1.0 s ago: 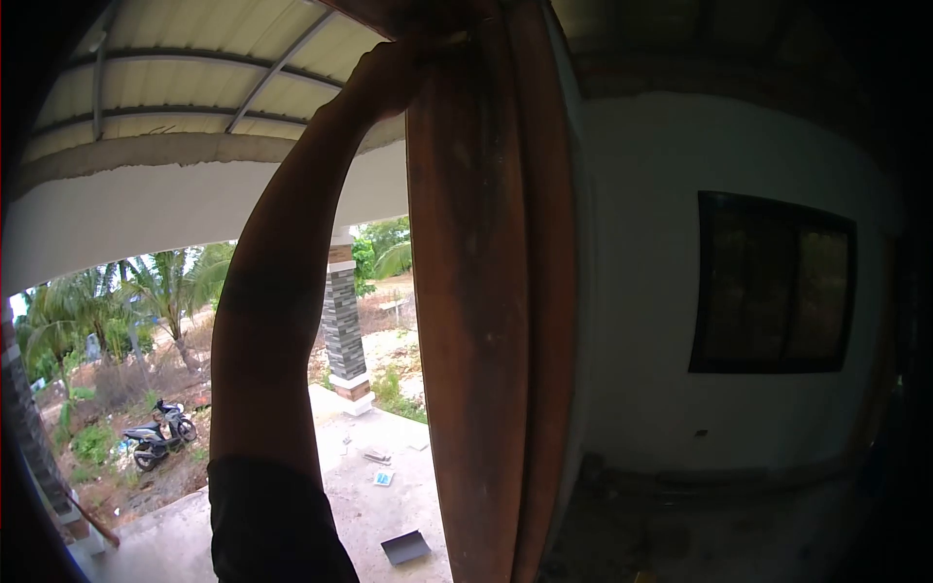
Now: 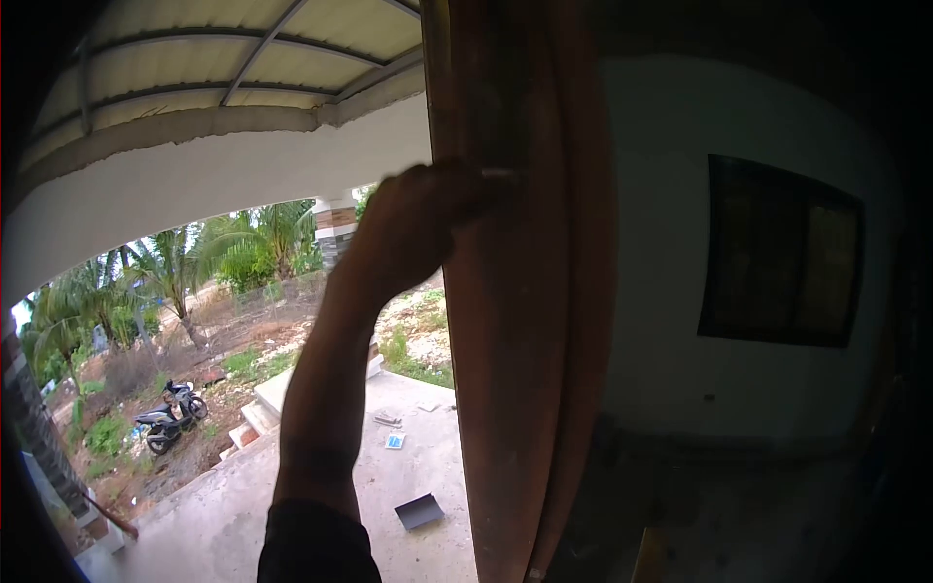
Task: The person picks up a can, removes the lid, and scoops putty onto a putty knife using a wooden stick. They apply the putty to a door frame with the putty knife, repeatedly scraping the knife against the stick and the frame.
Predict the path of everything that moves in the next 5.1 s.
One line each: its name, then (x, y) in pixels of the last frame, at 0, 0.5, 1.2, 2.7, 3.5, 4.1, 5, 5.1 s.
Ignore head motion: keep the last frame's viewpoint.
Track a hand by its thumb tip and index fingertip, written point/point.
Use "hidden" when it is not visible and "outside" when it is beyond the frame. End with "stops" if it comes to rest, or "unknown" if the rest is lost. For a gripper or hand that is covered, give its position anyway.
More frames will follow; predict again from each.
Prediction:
flat metal putty scraper: (483, 175) (437, 54) (498, 75) (504, 221) (511, 338) (511, 362) (474, 520) (470, 535)
flat wooden stick with yellow putty: (650, 558) (632, 578) (633, 576) outside outside outside (581, 567) (571, 565)
left hand: (443, 201)/(504, 177) (396, 73)/(453, 44) (471, 101)/(514, 82) (464, 246)/(521, 204) (524, 392)/(551, 364) (485, 369)/(522, 350) (478, 541)/(493, 513) (469, 550)/(472, 522)
right hand: (657, 582)/outside outside outside outside outside outside (595, 574)/(581, 582) (584, 576)/(573, 582)

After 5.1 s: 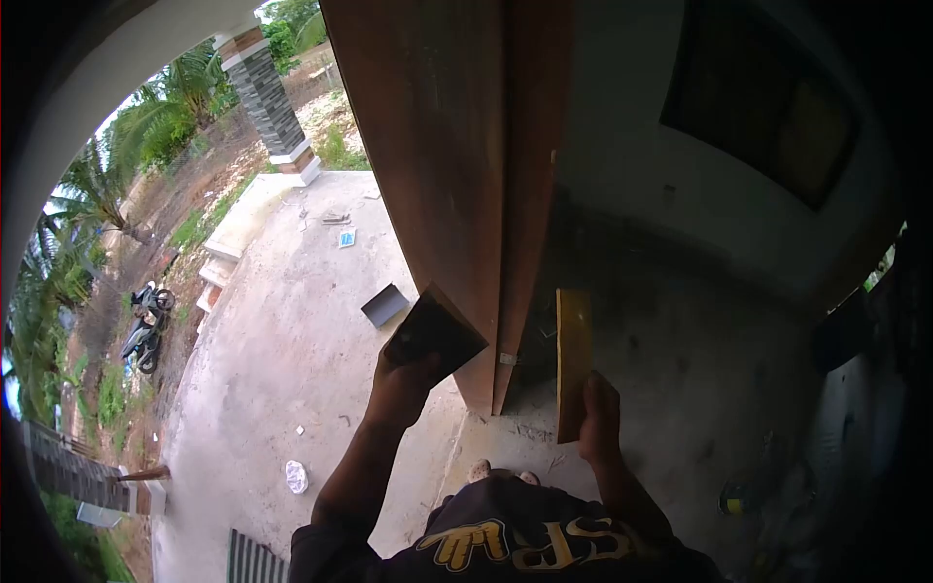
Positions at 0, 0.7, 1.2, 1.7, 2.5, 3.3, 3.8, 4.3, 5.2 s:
flat metal putty scraper: (436, 334) (504, 381) (537, 375) (401, 248) hidden hidden (368, 187) (387, 188) (414, 189)
flat wooden stick with yellow putty: (573, 364) (573, 389) (555, 397) (587, 388) (613, 386) (630, 357) (619, 380) (611, 377) (625, 382)
left hand: (438, 357)/(435, 312) (494, 413)/(515, 390) (518, 410)/(558, 383) (382, 297)/(403, 231) unknown
right hand: (592, 381)/(577, 388) (592, 411)/(585, 421) (574, 419)/(573, 419) (608, 399)/(597, 410) (628, 403)/(617, 422) (640, 390)/(624, 404) (632, 386)/(619, 402) (624, 386)/(611, 399) (640, 389)/(627, 402)

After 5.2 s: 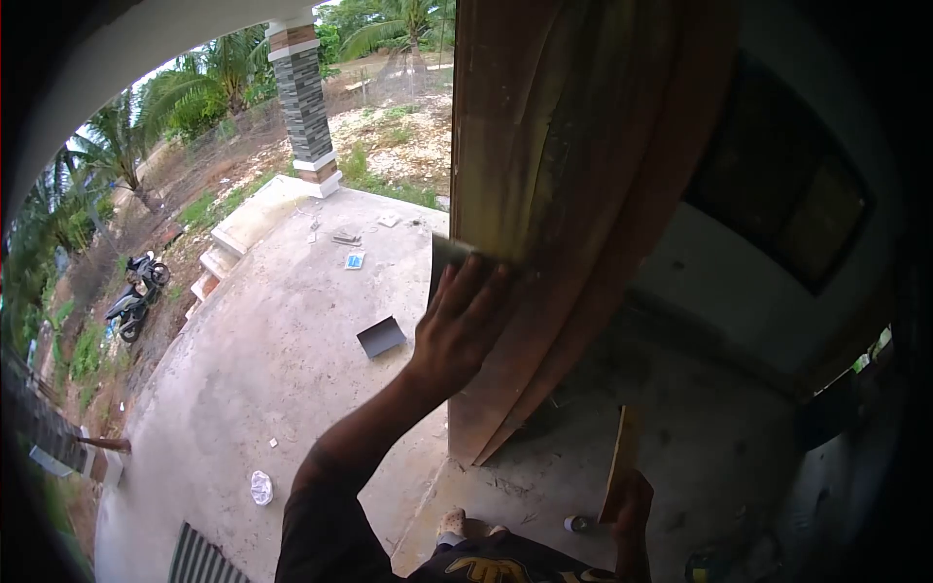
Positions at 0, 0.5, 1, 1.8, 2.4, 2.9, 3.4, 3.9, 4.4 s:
flat metal putty scraper: (472, 268) (487, 235) (515, 170) (522, 330) (489, 343) (526, 328) (521, 336) (516, 345) (496, 363)
flat wooden stick with yellow putty: (621, 465) (605, 456) (611, 451) (623, 455) (615, 464) (603, 478) (606, 474) (610, 471) (613, 478)
left hand: (486, 317)/(513, 289) (475, 75)/(543, 49) (515, 232)/(576, 195) (512, 361)/(549, 336) (484, 362)/(515, 340) (543, 371)/(564, 347) unknown
right hand: (634, 473)/(619, 483) (625, 465)/(609, 474) (626, 464)/(611, 472) (637, 466)/(621, 478) (627, 476)/(611, 487) (618, 487)/(604, 501) unknown

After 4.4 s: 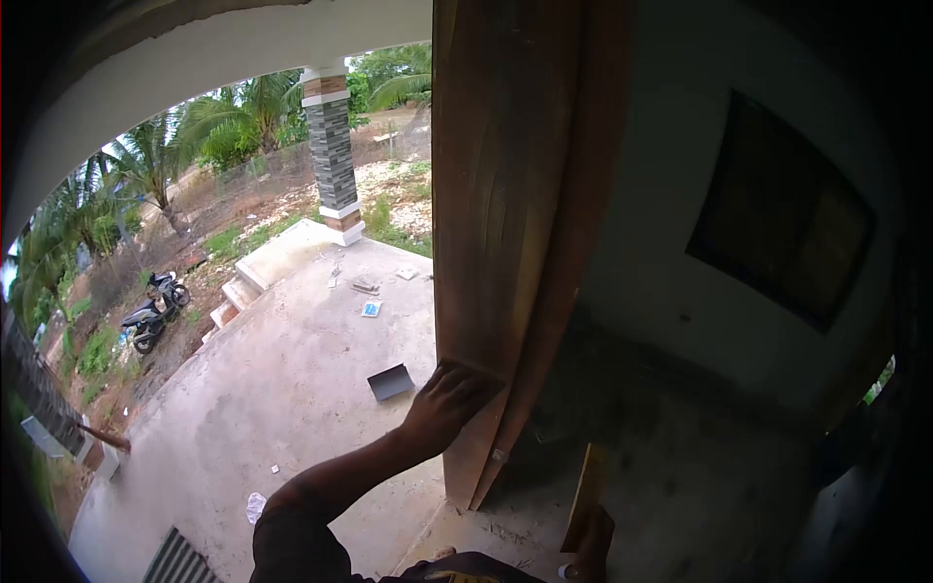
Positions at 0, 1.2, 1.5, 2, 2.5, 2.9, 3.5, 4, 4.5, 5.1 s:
flat metal putty scraper: (471, 376) (500, 479) (521, 485) (529, 475) (470, 333) (476, 396) (487, 403) (481, 387) (489, 385) (463, 378)
flat wooden stick with yellow putty: (585, 498) (553, 493) (547, 497) (535, 498) (553, 509) (559, 516) (548, 526) (519, 563) (519, 574) (514, 575)
left hand: (471, 397)/(497, 377) (478, 505)/(510, 486) (490, 504)/(542, 494) (495, 493)/(545, 480) (466, 372)/(499, 347) (477, 415)/(493, 402) (487, 426)/(503, 412) (494, 401)/(515, 393) (502, 402)/(516, 391) (467, 399)/(488, 391)
right hand: (597, 505)/(583, 520) (568, 511)/(560, 522) (560, 514)/(555, 520) (546, 519)/(549, 517) (567, 514)/(559, 528) (570, 521)/(564, 534) (558, 532)/(552, 544) (523, 570)/(515, 573) outside/(517, 581) outside/(514, 582)

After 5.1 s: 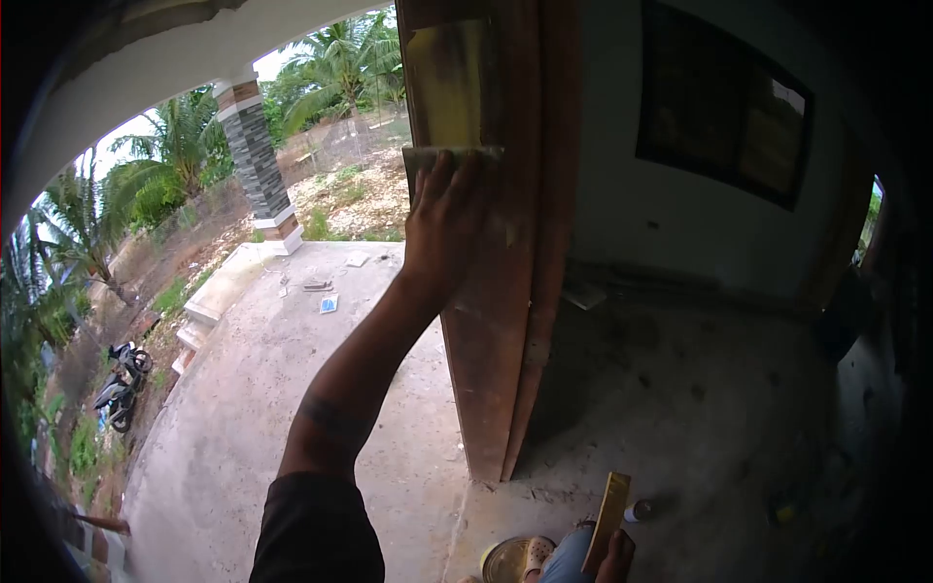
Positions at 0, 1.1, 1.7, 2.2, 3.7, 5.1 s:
flat metal putty scraper: (450, 165) (393, 140) (469, 324) hidden (504, 376) (505, 433)
flat wooden stick with yellow putty: (606, 523) (609, 520) (607, 527) (595, 535) (604, 540) (581, 513)
left hand: (464, 209)/(494, 172) (400, 179)/(449, 143) (485, 350)/(498, 326) (451, 112)/(458, 101) (511, 385)/(529, 363) (506, 448)/(508, 414)
right hand: (614, 533)/(608, 533) (617, 531)/(608, 533) (614, 534)/(601, 541) (608, 545)/(594, 545) (616, 548)/(601, 556) (592, 527)/(584, 533)

